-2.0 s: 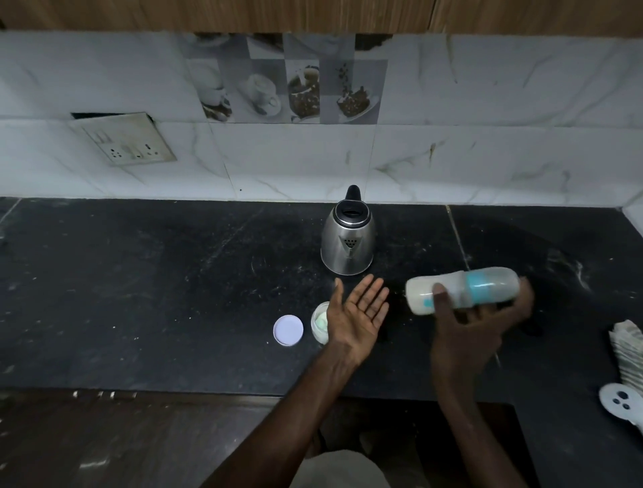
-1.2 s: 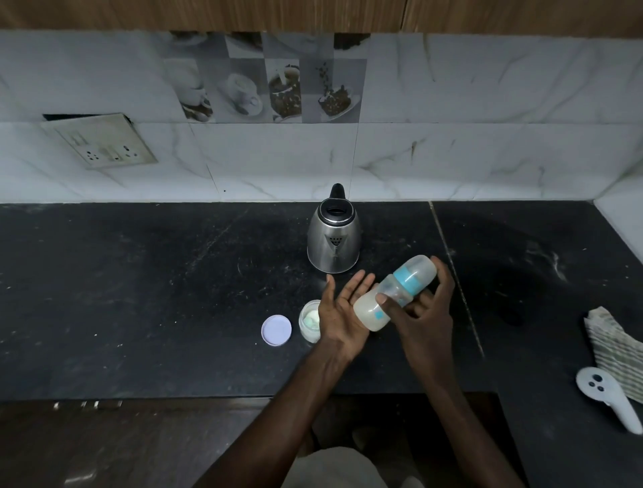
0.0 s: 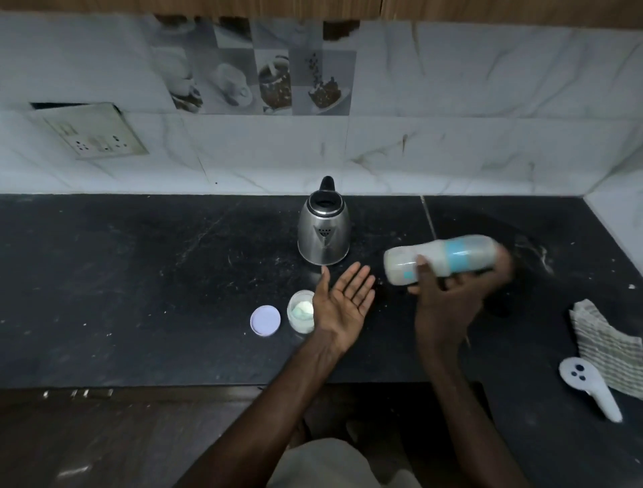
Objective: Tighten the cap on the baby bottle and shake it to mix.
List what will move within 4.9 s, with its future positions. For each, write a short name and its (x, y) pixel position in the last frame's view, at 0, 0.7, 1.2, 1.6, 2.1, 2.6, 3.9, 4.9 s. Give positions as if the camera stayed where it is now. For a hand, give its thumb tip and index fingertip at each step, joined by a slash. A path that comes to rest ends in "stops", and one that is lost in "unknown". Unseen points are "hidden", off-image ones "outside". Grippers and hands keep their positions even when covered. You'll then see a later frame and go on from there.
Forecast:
baby bottle with blue collar: (440, 260) (391, 279) (388, 272) (416, 255) (385, 268) (374, 264) (447, 246) (362, 289)
left hand: (331, 269)/(359, 273) (331, 269)/(359, 275) (330, 270)/(356, 277) (334, 266)/(362, 272) (329, 260)/(358, 266) (321, 257)/(350, 262) (336, 271)/(364, 276) (325, 272)/(354, 279)
right hand: (410, 262)/(481, 243) (374, 289)/(423, 246) (376, 280)/(429, 233) (395, 265)/(459, 232) (368, 275)/(421, 233) (362, 283)/(396, 227) (413, 257)/(485, 231) (352, 298)/(398, 250)

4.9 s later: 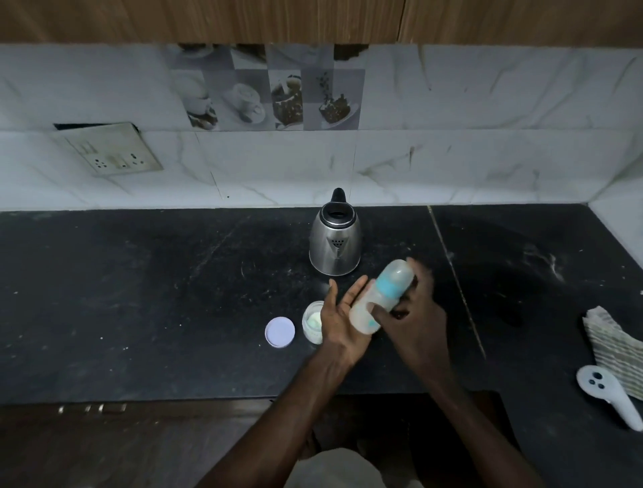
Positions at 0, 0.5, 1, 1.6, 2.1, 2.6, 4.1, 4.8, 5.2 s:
baby bottle with blue collar: (382, 296) (405, 280) (436, 267) (413, 262) (401, 269) (407, 265) (440, 260) (403, 283) (403, 271)
left hand: (342, 281)/(369, 287) (331, 282)/(359, 285) (325, 276)/(354, 279) (324, 273)/(354, 276) (327, 270)/(357, 273) (329, 271)/(358, 274) (341, 271)/(368, 273) (345, 273)/(372, 276) (346, 268)/(373, 271)
right hand: (372, 305)/(416, 257) (388, 286)/(447, 256) (407, 275)/(469, 252) (394, 267)/(449, 242) (380, 279)/(428, 247) (388, 273)/(441, 242) (413, 270)/(474, 243) (397, 289)/(440, 247) (393, 281)/(435, 237)

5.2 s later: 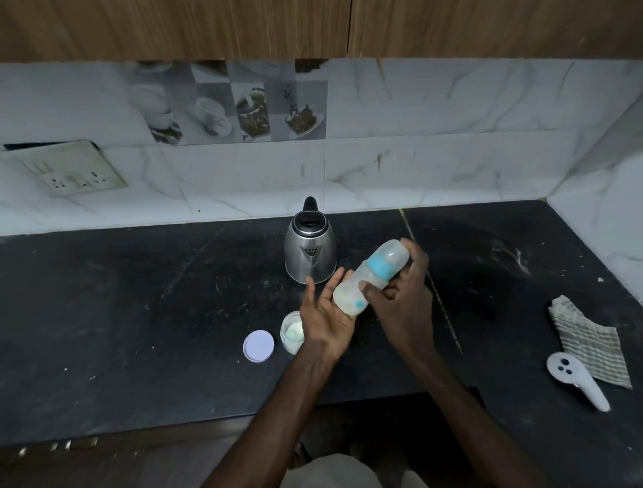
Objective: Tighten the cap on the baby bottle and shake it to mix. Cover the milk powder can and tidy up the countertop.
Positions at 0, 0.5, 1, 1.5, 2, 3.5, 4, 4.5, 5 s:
baby bottle with blue collar: (372, 277) (358, 281) (398, 258) (384, 262) (354, 284) (343, 325) stops
round lavender lid: (258, 346) (258, 346) (258, 346) (258, 346) (258, 346) (258, 346) (258, 346) (258, 332) (255, 319)
left hand: (318, 277)/(347, 278) (316, 276)/(344, 278) (309, 281)/(336, 282) (311, 279)/(337, 280) (303, 281)/(332, 283) (259, 301)/(269, 300) (265, 333)/(266, 321) (276, 356)/(268, 326) (268, 328)/(253, 322)
right hand: (362, 288)/(400, 241) (353, 297)/(378, 240) (379, 268)/(435, 237) (372, 270)/(419, 235) (352, 292)/(388, 248) (351, 345)/(359, 302) (351, 342)/(355, 299) (344, 341)/(351, 298) (345, 333)/(350, 293)

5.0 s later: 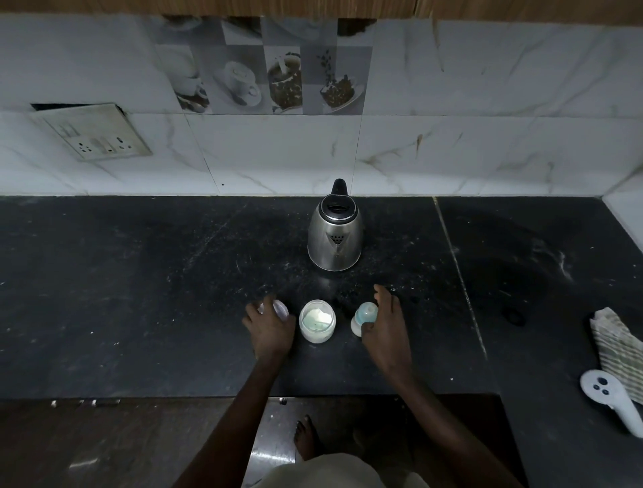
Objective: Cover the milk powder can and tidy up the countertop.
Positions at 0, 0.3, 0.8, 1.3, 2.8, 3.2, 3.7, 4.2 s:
round lavender lid: (277, 310) (294, 288) (311, 297) (311, 309) (306, 316) (304, 316) (307, 312) (320, 324)
left hand: (287, 314)/(273, 305) (313, 294)/(291, 284) (326, 315)/(312, 297) (335, 330)/(301, 293) (336, 330)/(301, 296) (334, 328)/(299, 295) (333, 328)/(304, 299) (335, 331)/(315, 305)
right hand: (367, 329)/(376, 287) (351, 300)/(351, 271) (309, 313)/(312, 293) (310, 328)/(306, 300) (317, 316)/(307, 308) (315, 313)/(313, 297) (321, 310)/(321, 306) (339, 350)/(335, 326)

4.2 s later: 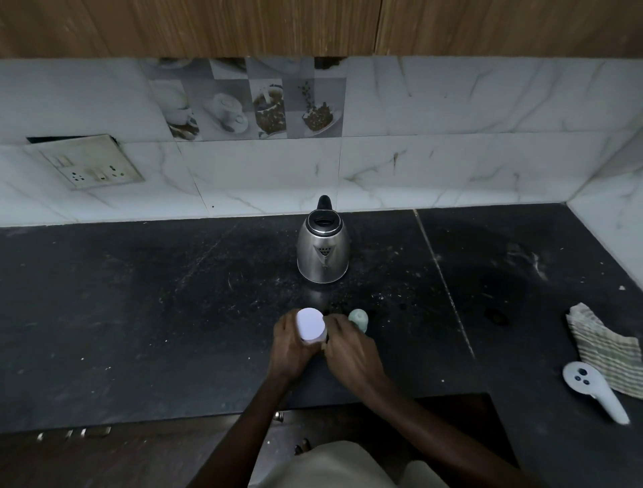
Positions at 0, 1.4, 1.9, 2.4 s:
baby bottle with blue collar: (358, 321) (341, 293) (339, 287) (337, 287)
small milk powder jar: (312, 334) (313, 293) stops
round lavender lid: (310, 323) (309, 283) stops
left hand: (327, 339)/(307, 315) (322, 305)/(299, 278) (317, 305)/(298, 277) (316, 305)/(300, 279)
right hand: (332, 356)/(327, 333) (341, 302)/(347, 271) (338, 297)/(344, 272) (337, 296)/(342, 270)

